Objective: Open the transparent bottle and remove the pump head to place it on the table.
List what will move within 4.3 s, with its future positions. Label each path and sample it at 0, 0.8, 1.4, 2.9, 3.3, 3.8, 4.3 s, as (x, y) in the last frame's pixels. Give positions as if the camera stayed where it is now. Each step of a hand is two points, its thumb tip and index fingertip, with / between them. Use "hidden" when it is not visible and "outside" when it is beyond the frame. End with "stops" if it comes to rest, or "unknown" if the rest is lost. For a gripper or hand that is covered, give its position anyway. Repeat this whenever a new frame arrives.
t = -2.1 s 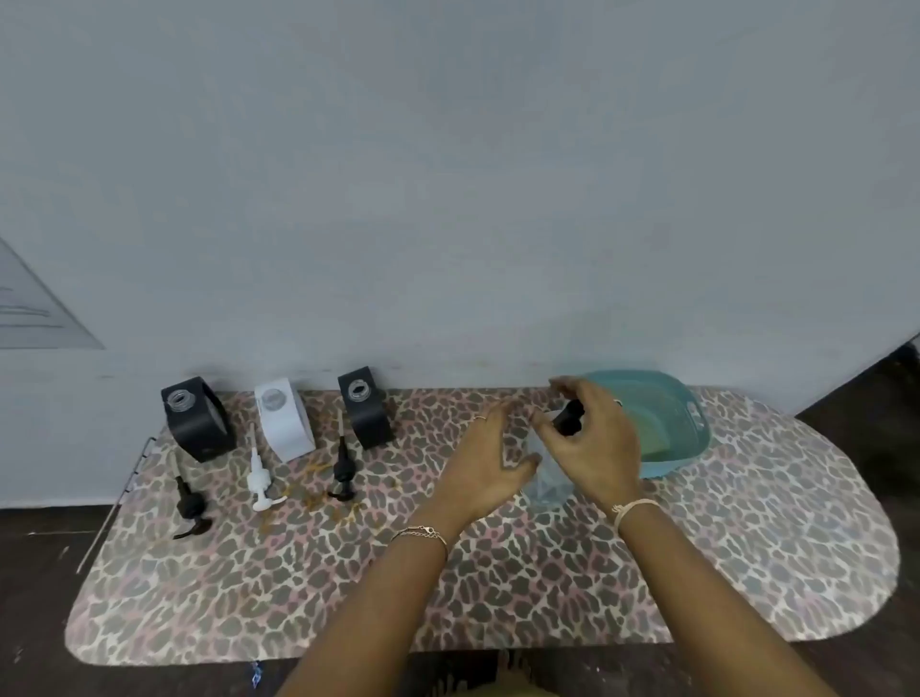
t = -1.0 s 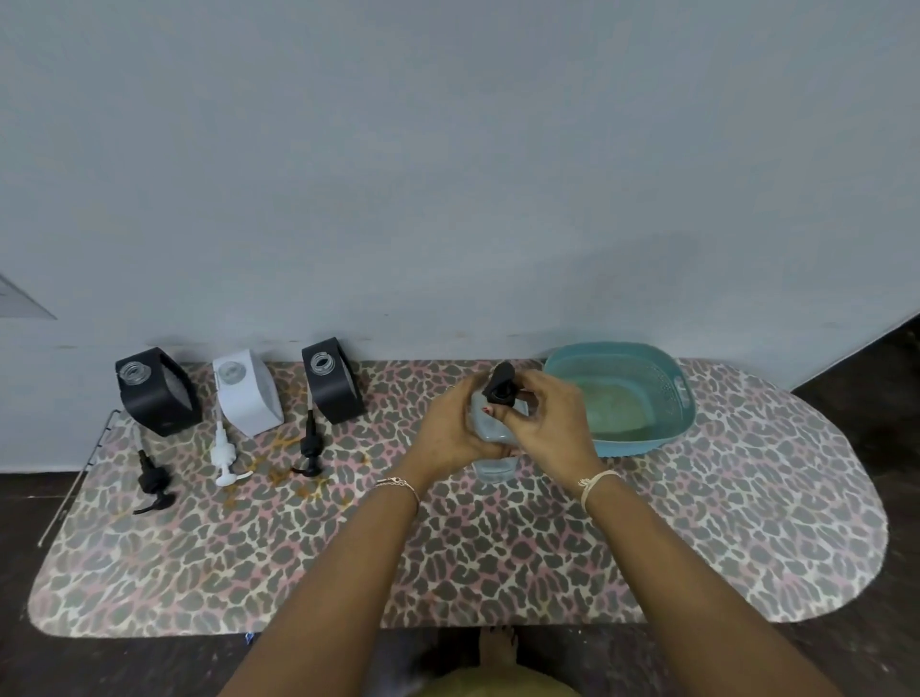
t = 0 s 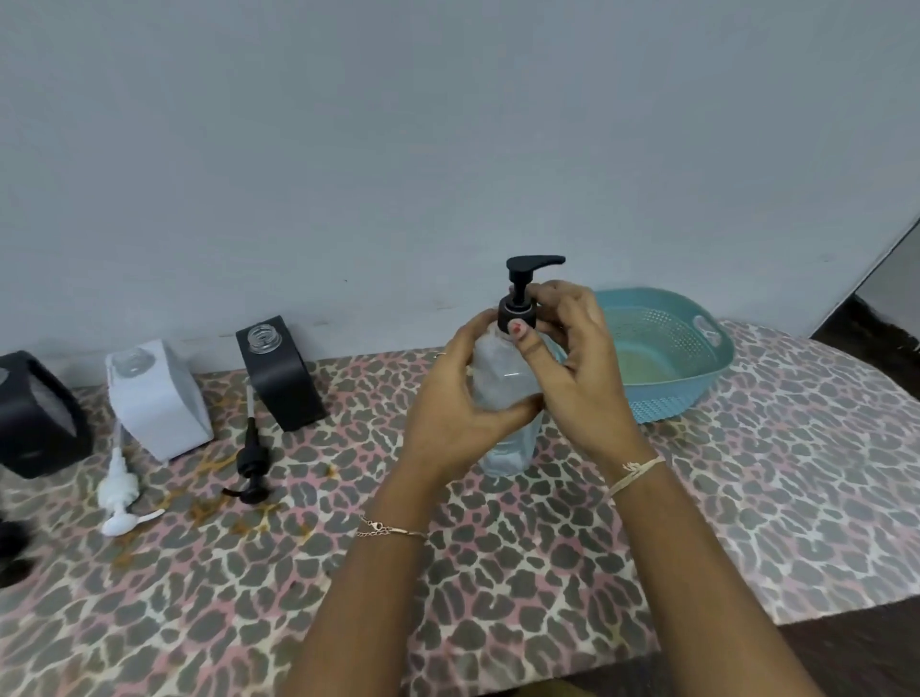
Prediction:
transparent plastic bottle: (507, 395) (513, 413) (512, 419) (512, 407) stops
black pump head with long tube: (517, 306) (520, 310) (518, 313) outside (845, 312) (692, 419) (657, 450)
left hand: (547, 390)/(500, 309) (562, 388)/(503, 310) (548, 392)/(485, 307) (570, 392)/(493, 307) stops
right hand: (512, 319)/(517, 289) (486, 322)/(509, 279) (492, 321)/(519, 297) outside/(903, 97) (817, 285)/(826, 290) (667, 406)/(689, 398) (632, 446)/(666, 439)

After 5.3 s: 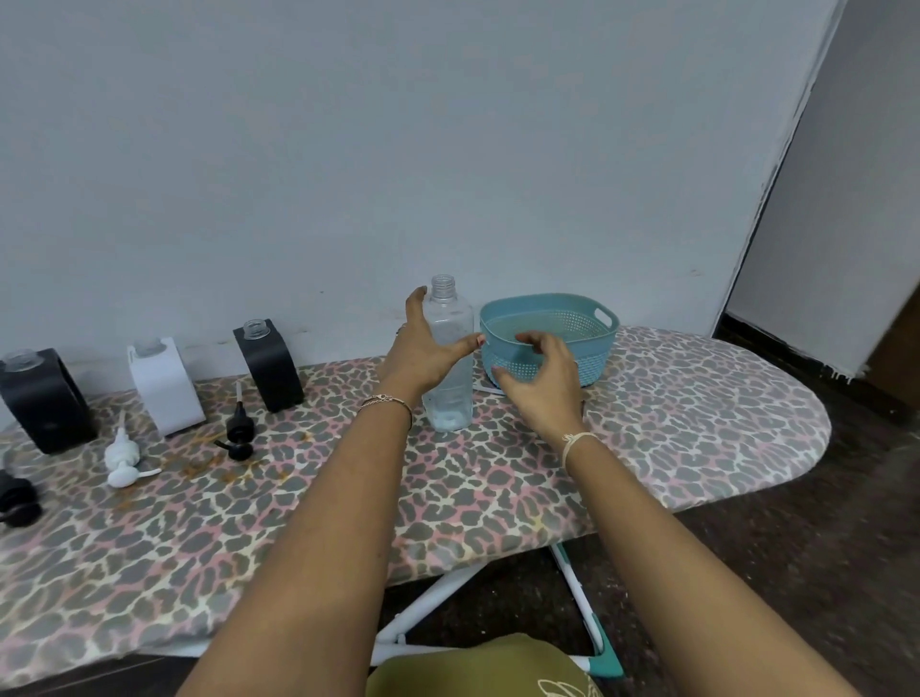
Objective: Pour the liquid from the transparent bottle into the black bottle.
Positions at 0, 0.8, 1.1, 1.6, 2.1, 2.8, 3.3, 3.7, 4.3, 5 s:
black dispenser bottle: (269, 366) (269, 366) (264, 351) (276, 351) (349, 374) (355, 378) stops
left hand: (486, 335)/(426, 287) (303, 363)/(226, 342) (311, 356)/(237, 341) (305, 355)/(249, 341) (360, 375)/(326, 351) (367, 389)/(331, 347) (371, 393)/(332, 347) (373, 391)/(335, 366) stops
right hand: (493, 367)/(518, 337) (411, 369)/(467, 340) (415, 370)/(470, 339) (415, 372)/(465, 339) (414, 374)/(465, 340) (411, 366)/(460, 334) (427, 377)/(446, 323) (437, 382)/(431, 323) (443, 379)/(422, 318) (446, 367)/(417, 310)

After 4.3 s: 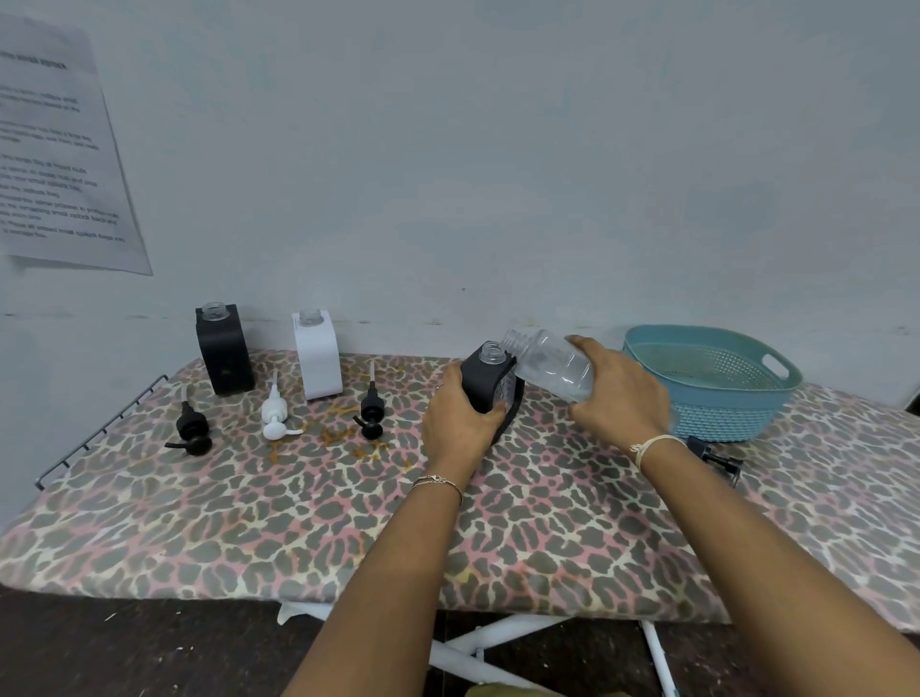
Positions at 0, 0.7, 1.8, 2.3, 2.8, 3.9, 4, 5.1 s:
transparent plastic bottle: (578, 378) (581, 370) (582, 361) stops
right hand: (584, 403)/(571, 334) (591, 391)/(568, 325) (582, 379)/(565, 322) (588, 378)/(565, 322) stops

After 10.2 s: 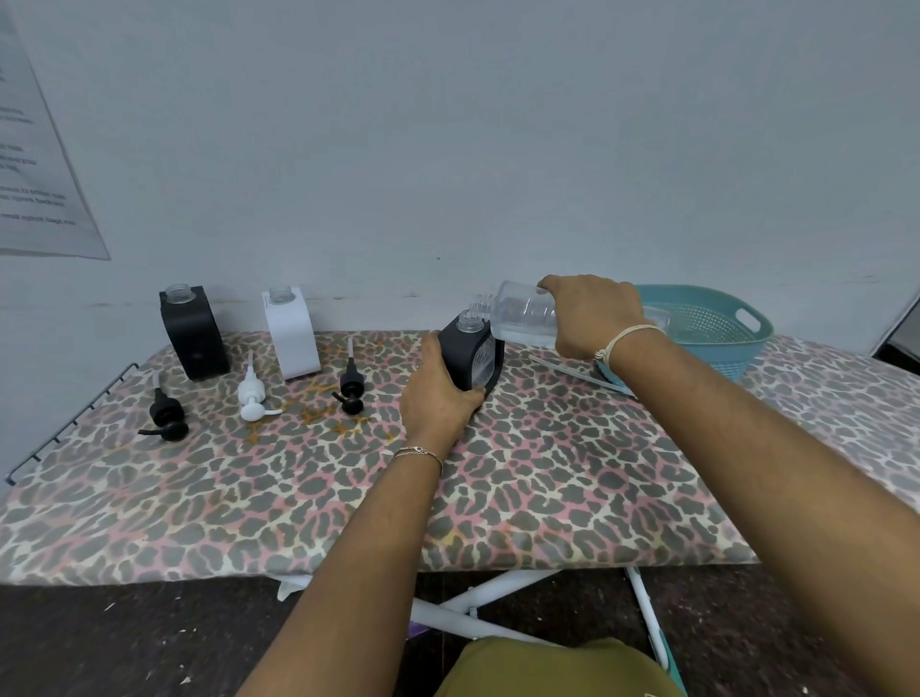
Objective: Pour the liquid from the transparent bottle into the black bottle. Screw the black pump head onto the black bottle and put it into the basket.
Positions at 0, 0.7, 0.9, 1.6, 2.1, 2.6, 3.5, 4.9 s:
transparent plastic bottle: (556, 315) (557, 314) (556, 315) (555, 321) (550, 343) (563, 331) stops
left hand: (483, 386)/(444, 343) (481, 385)/(445, 343) (482, 386)/(446, 344) (482, 386)/(445, 343) (482, 385)/(444, 340) (485, 385)/(444, 337) (482, 387)/(443, 340) (344, 382)/(377, 359)
right hand: (572, 322)/(544, 288) (570, 322)/(544, 288) (570, 321)/(544, 289) (574, 328)/(545, 290) (558, 366)/(540, 311) (534, 342)/(570, 296) (538, 351)/(616, 318) (420, 389)/(497, 340)

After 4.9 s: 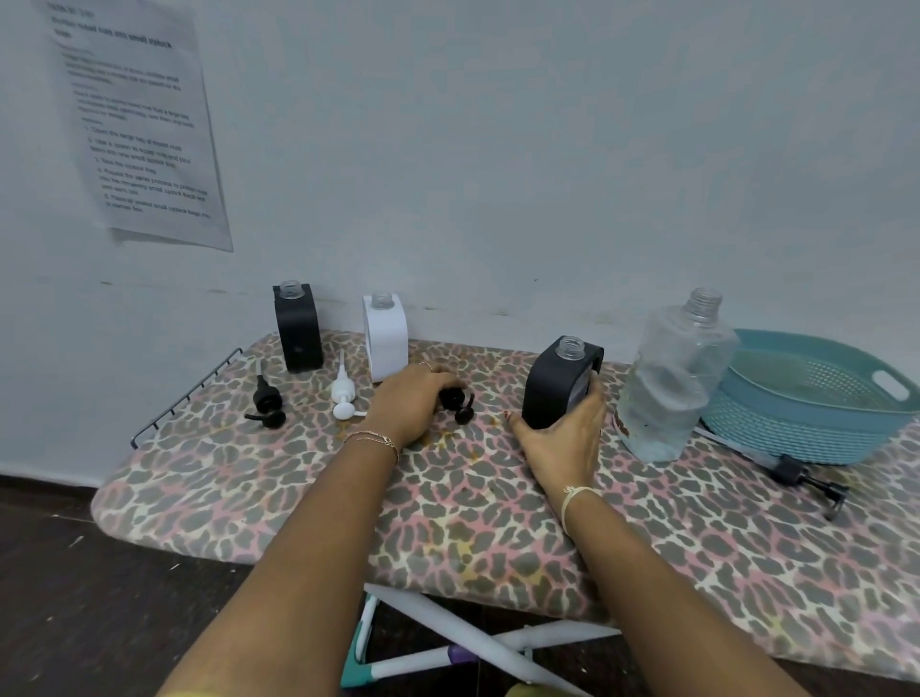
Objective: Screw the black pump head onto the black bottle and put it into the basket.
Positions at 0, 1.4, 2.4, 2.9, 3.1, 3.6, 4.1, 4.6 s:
black dispenser bottle: (559, 387) (561, 387) (564, 392) (573, 408) (573, 415) (570, 423) (560, 425) (558, 428)
black pump head with short tube: (451, 398) (577, 289) (581, 335) (574, 354) (577, 360) (585, 372) (572, 370) (569, 376)
left hand: (431, 393)/(465, 375) (580, 301)/(574, 290) (580, 348)/(575, 333) (599, 356)/(568, 350) (599, 367)/(572, 359) (605, 384)/(576, 368) (590, 376)/(560, 363) (567, 373)/(557, 360)
right hand: (508, 412)/(594, 372) (516, 404)/(592, 375) (522, 413)/(577, 381) (551, 417)/(575, 391) (566, 431)/(583, 392) (590, 444)/(604, 404) (587, 433)/(583, 418) (582, 440)/(579, 417)

